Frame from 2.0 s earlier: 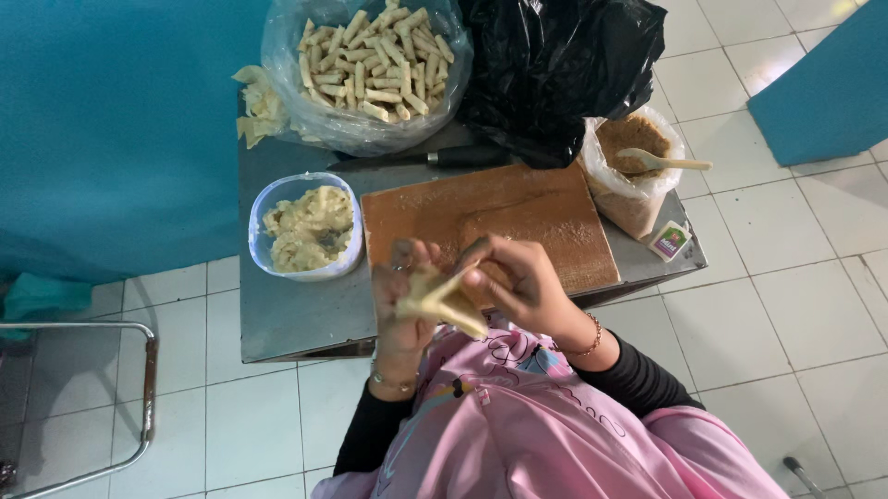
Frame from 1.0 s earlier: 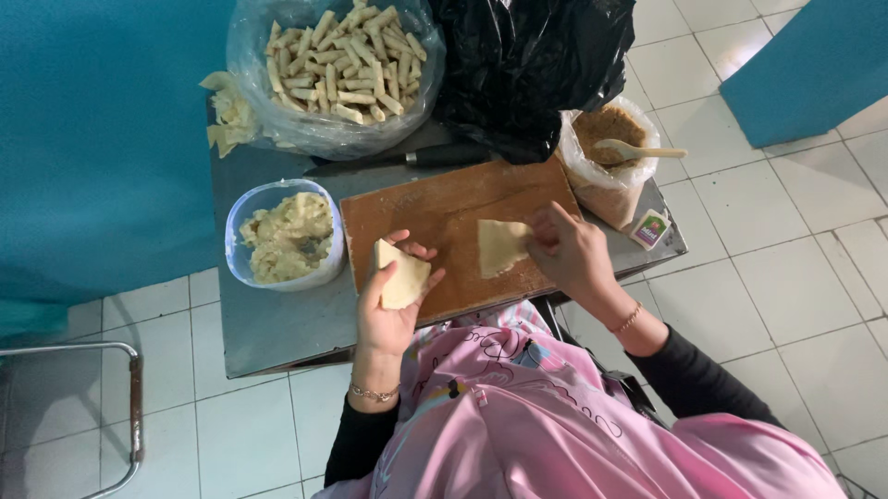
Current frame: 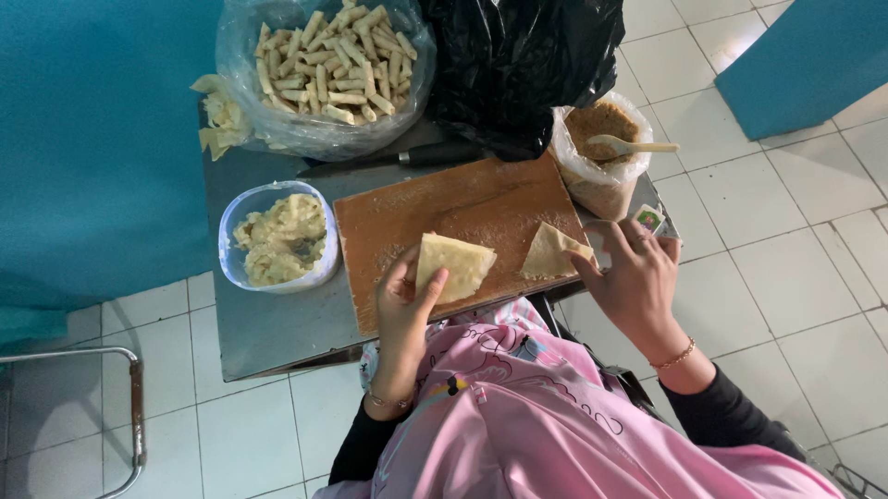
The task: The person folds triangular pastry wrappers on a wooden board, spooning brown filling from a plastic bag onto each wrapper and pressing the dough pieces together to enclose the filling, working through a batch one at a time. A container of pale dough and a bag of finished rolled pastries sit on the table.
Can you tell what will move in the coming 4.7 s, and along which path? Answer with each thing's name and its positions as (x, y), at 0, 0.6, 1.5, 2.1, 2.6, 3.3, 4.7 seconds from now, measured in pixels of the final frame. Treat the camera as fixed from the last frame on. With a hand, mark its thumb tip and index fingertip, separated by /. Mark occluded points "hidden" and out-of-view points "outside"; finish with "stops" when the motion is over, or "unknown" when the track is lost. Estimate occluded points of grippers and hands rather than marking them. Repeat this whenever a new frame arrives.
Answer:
stack of pale pastry wrappers: (452, 266) (447, 261) (444, 265) (413, 278) (391, 262) (445, 252) (439, 263)
thin triangular pastry wrapper: hidden hidden (464, 287) (540, 200) (470, 259) stops
left hand: (443, 272)/(430, 243) (473, 299)/(423, 225) (445, 289)/(406, 224) (395, 286)/(370, 234) (377, 273)/(341, 242) (438, 283)/(421, 248) (446, 286)/(438, 257)
right hand: (571, 256)/(586, 235) (471, 298)/(464, 277) (472, 269)/(472, 262) (559, 192)/(557, 193) (492, 289)/(479, 282) (455, 290)/(458, 263) (459, 280)/(455, 263)

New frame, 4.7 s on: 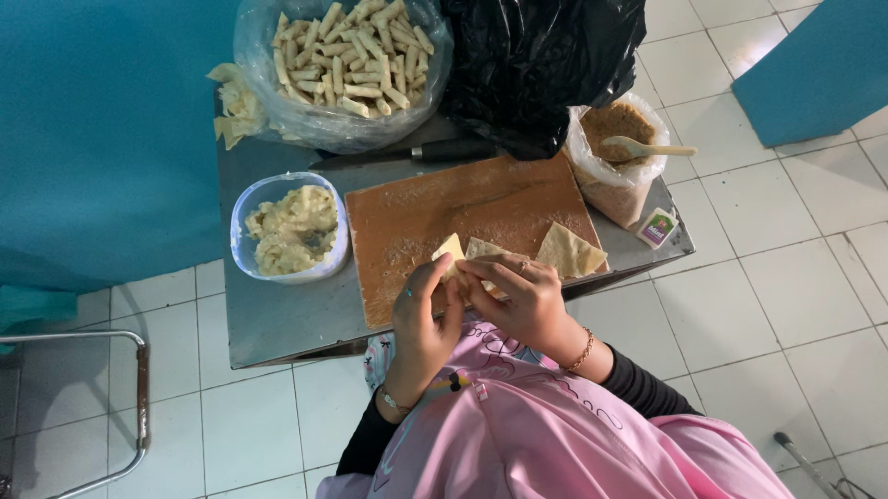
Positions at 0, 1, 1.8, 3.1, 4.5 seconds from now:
stack of pale pastry wrappers: (448, 259) (446, 267) (363, 260) (412, 265) (420, 261)
thin triangular pastry wrapper: hidden (468, 275) (527, 198) hidden (424, 289)
left hand: (454, 282)/(447, 254) (443, 284)/(429, 262) (338, 284)/(294, 276) (413, 277)/(401, 267) (429, 277)/(393, 255)
right hand: (467, 277)/(464, 260) (479, 268)/(479, 264) (535, 207)/(522, 199) (436, 284)/(429, 258) (463, 272)/(462, 262)

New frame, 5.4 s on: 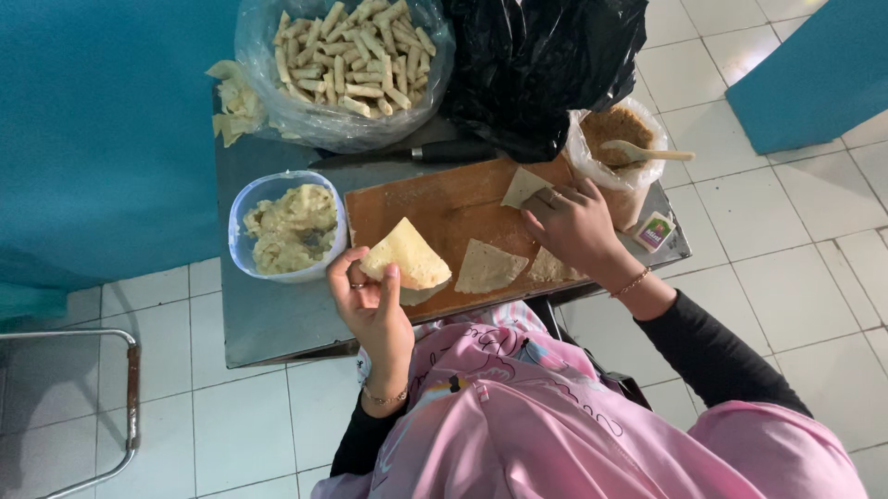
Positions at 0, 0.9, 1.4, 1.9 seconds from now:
stack of pale pastry wrappers: (404, 256) (438, 275) (393, 268) (395, 267)
thin triangular pastry wrapper: hidden (469, 259) (508, 214) (461, 197)
left hand: (393, 269)/(364, 253) (437, 284)/(417, 262) (374, 274)/(348, 272) (380, 270)/(358, 266)
right hand: (525, 210)/(531, 203) (480, 259)/(470, 241) (539, 200)/(527, 191) (457, 221)/(455, 216)

